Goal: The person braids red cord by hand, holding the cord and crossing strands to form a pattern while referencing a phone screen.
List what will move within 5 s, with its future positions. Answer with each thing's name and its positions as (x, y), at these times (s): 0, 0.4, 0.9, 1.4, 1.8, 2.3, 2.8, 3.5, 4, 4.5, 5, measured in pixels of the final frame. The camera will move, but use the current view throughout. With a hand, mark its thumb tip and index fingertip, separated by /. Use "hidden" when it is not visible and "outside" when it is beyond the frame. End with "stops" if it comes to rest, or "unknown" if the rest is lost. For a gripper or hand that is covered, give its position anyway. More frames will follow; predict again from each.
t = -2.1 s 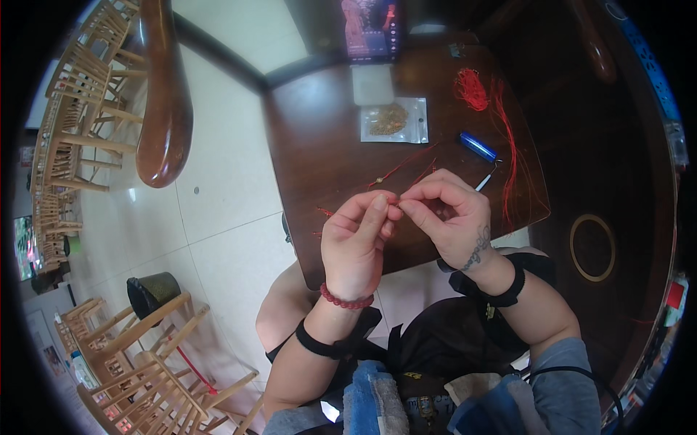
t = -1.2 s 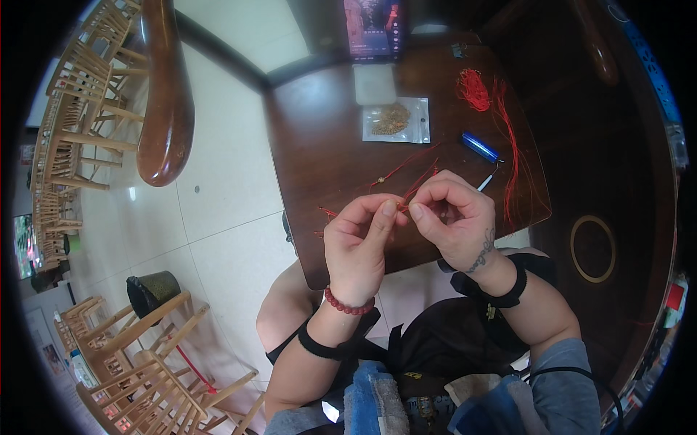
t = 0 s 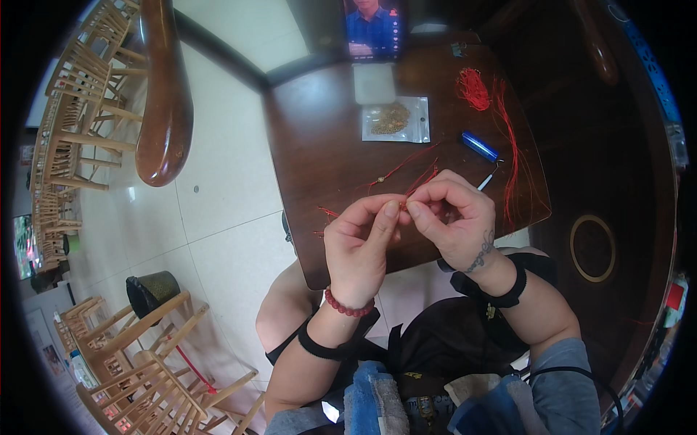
left hand: (393, 203)/(402, 196) (394, 204)/(403, 193) (397, 205)/(403, 193) (397, 205)/(401, 193) (400, 207)/(403, 194) (399, 208)/(403, 192) (398, 210)/(403, 192) (394, 206)/(401, 192) (395, 206)/(400, 209) (381, 199)/(388, 203) (384, 199)/(390, 201)
right hand: (414, 204)/(415, 199) (415, 201)/(416, 196) (414, 203)/(413, 198) (412, 206)/(414, 200) (411, 207)/(414, 202) (412, 205)/(412, 198) (410, 204)/(407, 202) (414, 201)/(407, 199) (407, 204)/(405, 199) (410, 199)/(405, 189) (405, 202)/(401, 195)

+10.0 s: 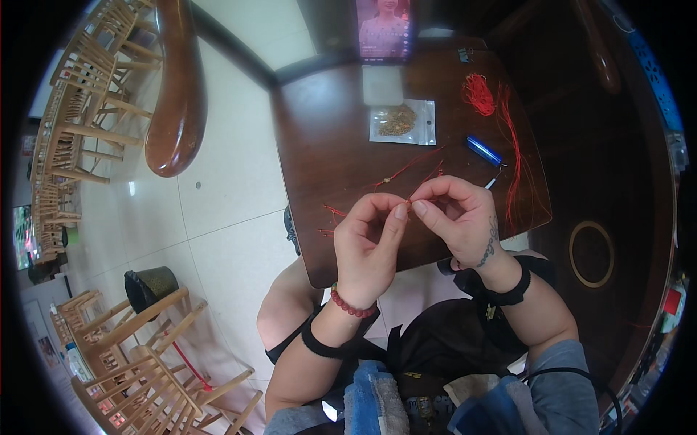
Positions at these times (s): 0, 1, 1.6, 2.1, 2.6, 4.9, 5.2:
left hand: (402, 206)/(404, 204) (403, 207)/(403, 204) (404, 207)/(404, 205) (392, 203)/(393, 193) (395, 210)/(402, 200) (400, 215)/(401, 206) (393, 209)/(393, 205)
right hand: (418, 204)/(415, 194) (418, 206)/(414, 197) (417, 204)/(413, 196) (417, 203)/(410, 197) (416, 204)/(409, 199) (418, 205)/(413, 201) (428, 186)/(407, 207)

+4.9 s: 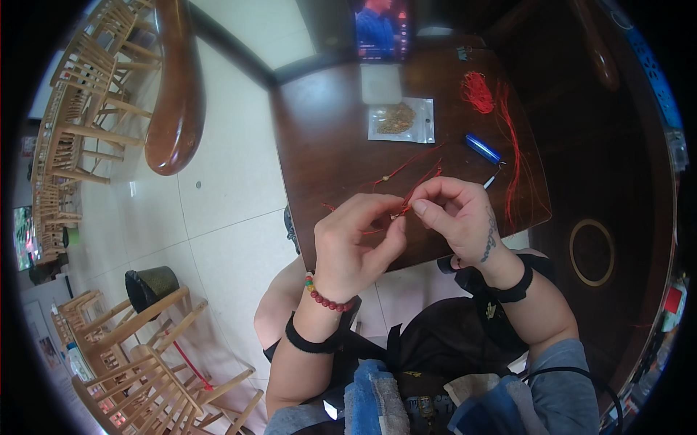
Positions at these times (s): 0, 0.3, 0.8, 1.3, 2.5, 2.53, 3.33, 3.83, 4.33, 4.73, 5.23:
left hand: (398, 213)/(399, 203) (391, 207)/(391, 202) (355, 189)/(357, 187) (315, 178)/(325, 180) (310, 176)/(323, 181) (312, 176)/(325, 181) (393, 202)/(390, 201) (361, 200)/(367, 184) (383, 221)/(391, 209) (378, 223)/(383, 214) (398, 211)/(405, 203)
right hand: (417, 203)/(411, 198) (426, 184)/(405, 205) (431, 181)/(394, 221) (412, 201)/(394, 206) (412, 209)/(397, 203) (411, 209)/(396, 203) (410, 227)/(394, 199) (412, 206)/(410, 204) (410, 210)/(408, 205) (408, 212)/(405, 207) (409, 216)/(407, 211)

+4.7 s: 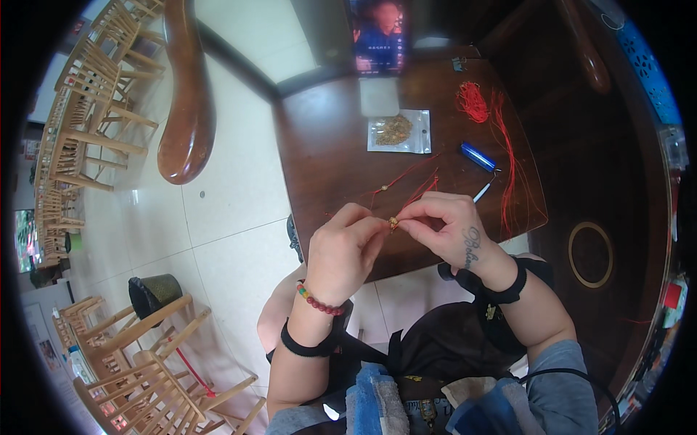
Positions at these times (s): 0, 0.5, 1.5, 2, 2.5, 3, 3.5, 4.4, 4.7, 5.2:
left hand: (378, 231)/(383, 222) (396, 218)/(402, 211) (383, 232)/(377, 228) (373, 228)/(363, 230) (388, 230)/(386, 214) (386, 226)/(386, 217) (388, 223)/(382, 213) (394, 227)/(395, 218) stops

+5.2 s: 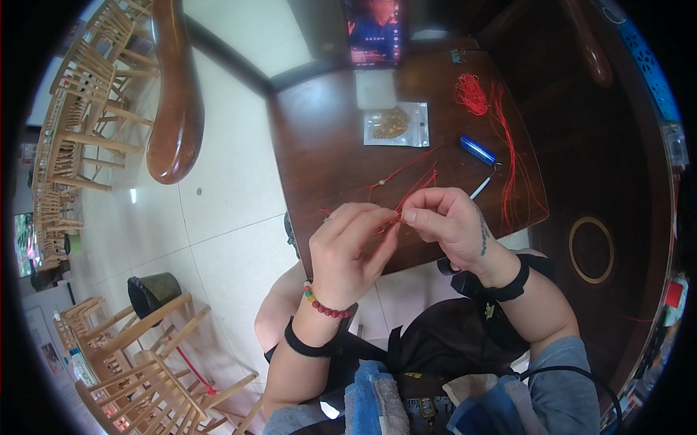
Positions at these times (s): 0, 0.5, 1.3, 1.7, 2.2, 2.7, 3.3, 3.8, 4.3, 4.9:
right hand: (407, 209)/(403, 215) (408, 210)/(402, 216) (407, 220)/(406, 210) (407, 227)/(408, 216) (407, 230)/(410, 221) (408, 232)/(408, 221) (408, 233)/(409, 224) (406, 233)/(407, 224) (405, 228)/(402, 217) (406, 224)/(403, 226)

